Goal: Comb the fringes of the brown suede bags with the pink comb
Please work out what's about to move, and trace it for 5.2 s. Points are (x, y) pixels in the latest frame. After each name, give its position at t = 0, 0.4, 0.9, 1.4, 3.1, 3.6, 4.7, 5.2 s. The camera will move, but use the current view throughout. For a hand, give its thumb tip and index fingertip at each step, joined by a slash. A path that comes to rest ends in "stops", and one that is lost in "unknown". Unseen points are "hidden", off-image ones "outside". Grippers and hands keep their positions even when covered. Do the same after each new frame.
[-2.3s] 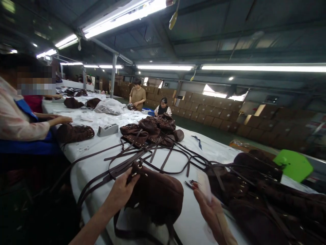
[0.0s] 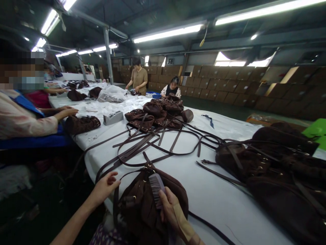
brown suede fringed bag: (152, 208) (155, 207) (155, 208) (153, 201) (152, 202) (152, 208) (160, 225) (161, 231)
pink comb: (157, 191) (158, 190) (155, 187) (143, 198) (157, 213) (162, 188) hidden hidden
left hand: (122, 178)/(119, 177) (149, 193)/(138, 190) (137, 184)/(135, 188) (145, 177)/(142, 181) (147, 175)/(148, 183) (128, 194)/(125, 198) (154, 188)/(153, 182) (158, 196)/(154, 189)
right hand: (160, 189)/(159, 196) (161, 189)/(159, 196) (160, 184)/(155, 184) (139, 185)/(134, 186) (162, 210)/(154, 197) (163, 188)/(162, 189) unknown

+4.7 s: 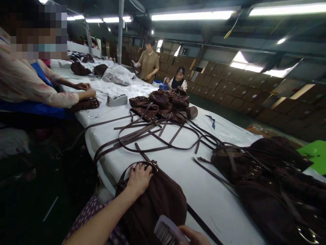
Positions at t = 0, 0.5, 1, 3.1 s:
brown suede fringed bag: (152, 206) (153, 211) (164, 200) (150, 188)
pink comb: hidden hidden (176, 179) (173, 186)
left hand: (151, 174)/(151, 168) (155, 181)/(151, 175) (170, 160)/(168, 155) (151, 158)/(150, 160)

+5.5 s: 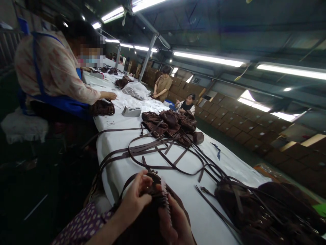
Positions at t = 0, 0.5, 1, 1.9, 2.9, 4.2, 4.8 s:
brown suede fringed bag: (148, 219) (148, 225) (148, 221) (148, 214) (140, 218) (144, 215) (143, 209)
pink comb: (166, 208) (163, 210) (182, 204) (175, 212) hidden hidden (185, 222)
left hand: (149, 191)/(148, 171) (165, 199)/(163, 203) unknown
right hand: (168, 194)/(154, 195) (169, 206)/(157, 200) (185, 210)/(184, 202) (180, 220)/(180, 202) (162, 214)/(153, 209) unknown

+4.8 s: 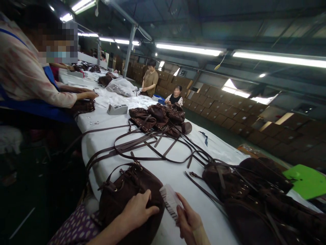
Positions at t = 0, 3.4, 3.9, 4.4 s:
brown suede fringed bag: (131, 199) (142, 205) (152, 206) (156, 208)
pink comb: (171, 202) hidden (149, 195) hidden
left hand: (155, 211)/(151, 201) (125, 215)/(121, 224) (149, 173)/(147, 177) (140, 204)/(140, 207)

